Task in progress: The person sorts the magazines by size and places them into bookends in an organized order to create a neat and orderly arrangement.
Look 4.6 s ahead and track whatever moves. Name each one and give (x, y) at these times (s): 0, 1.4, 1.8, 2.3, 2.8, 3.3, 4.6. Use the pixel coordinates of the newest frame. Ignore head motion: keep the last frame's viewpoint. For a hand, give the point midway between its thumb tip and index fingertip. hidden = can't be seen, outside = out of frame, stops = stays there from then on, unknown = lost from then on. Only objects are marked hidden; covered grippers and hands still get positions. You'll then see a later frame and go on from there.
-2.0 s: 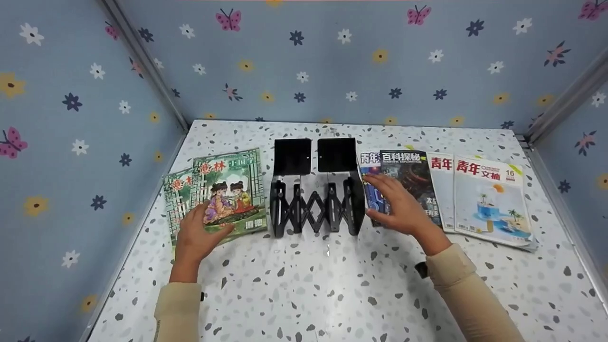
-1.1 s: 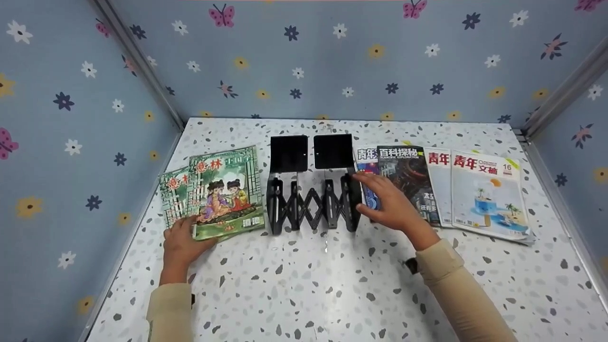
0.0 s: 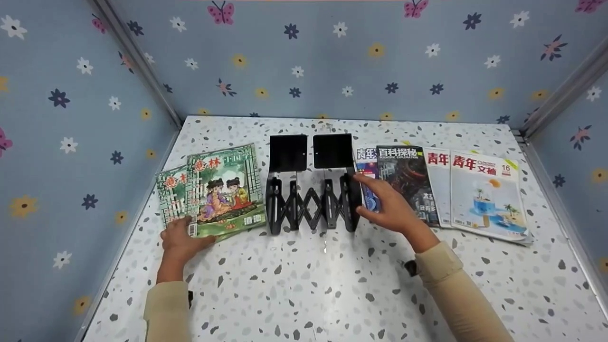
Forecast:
green illustrated magazine: (225, 189) (226, 190) (225, 188) (225, 188) (225, 189) (225, 190) (205, 146)
left hand: (196, 221) (193, 215) (188, 200) (189, 197) (187, 197) (188, 193) (193, 188)

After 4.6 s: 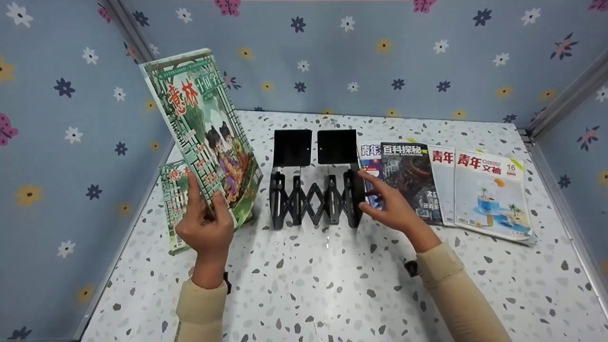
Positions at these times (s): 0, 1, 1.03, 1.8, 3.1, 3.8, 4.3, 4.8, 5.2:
green illustrated magazine: (211, 138) (264, 129) (265, 129) (287, 134) (307, 152) (311, 153) (310, 154) (309, 154) (311, 160)
left hand: (197, 180) (253, 182) (254, 182) (276, 179) (294, 187) (297, 193) (299, 195) (299, 198) (302, 202)

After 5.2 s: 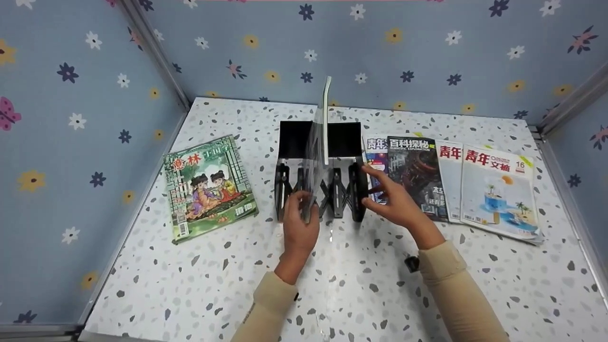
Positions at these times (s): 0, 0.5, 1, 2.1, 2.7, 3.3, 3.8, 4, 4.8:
left hand: (306, 195) (304, 195) (304, 201) (202, 194) (178, 198) (186, 203) (186, 206) (187, 208) (178, 200)

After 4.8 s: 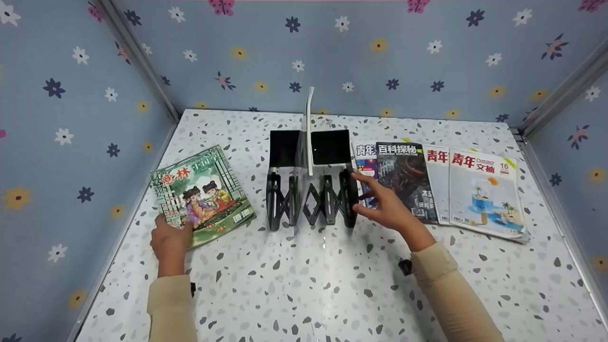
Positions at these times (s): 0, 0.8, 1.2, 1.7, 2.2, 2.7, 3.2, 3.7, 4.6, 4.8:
green illustrated magazine: (201, 196) (202, 197) (204, 197) (202, 195) (198, 176) (173, 139) (193, 115) (243, 118) (283, 140) (291, 144)
left hand: (168, 213) (161, 213) (162, 207) (163, 198) (168, 186) (164, 186) (192, 181) (235, 177) (270, 186) (275, 187)

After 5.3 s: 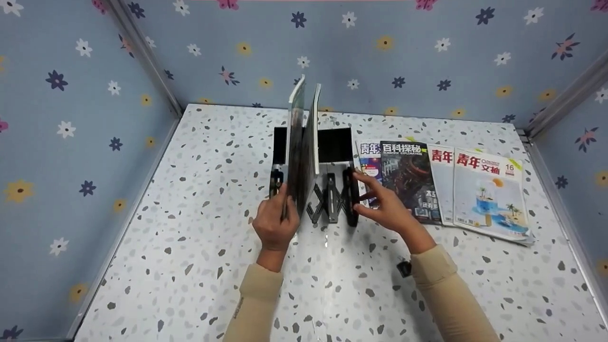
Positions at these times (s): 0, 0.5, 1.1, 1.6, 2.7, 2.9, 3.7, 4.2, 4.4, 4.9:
green illustrated magazine: (295, 149) (301, 152) (295, 152) (276, 153) (304, 154) (308, 155) (311, 164) stops
left hand: (282, 188) (284, 186) (278, 188) (270, 191) (289, 197) (293, 199) (296, 201) (264, 188) (259, 176) (264, 172)
right hand: (348, 187) (348, 187) (348, 187) (349, 187) (348, 187) (349, 187) (350, 185) (353, 185) (354, 185) (367, 185)

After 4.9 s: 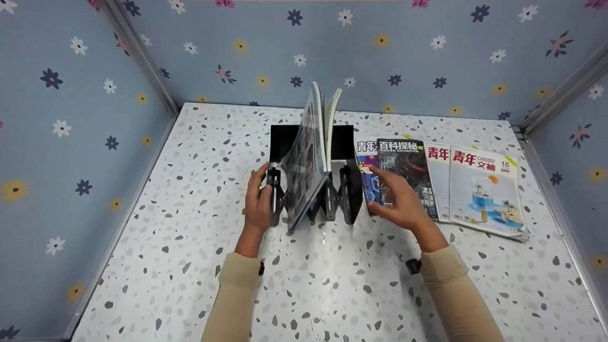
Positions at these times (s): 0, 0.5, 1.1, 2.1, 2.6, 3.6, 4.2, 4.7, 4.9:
right hand: (364, 183) (371, 186) (375, 195) (377, 199) (378, 198) (376, 188) (382, 176) (390, 168) (389, 168)

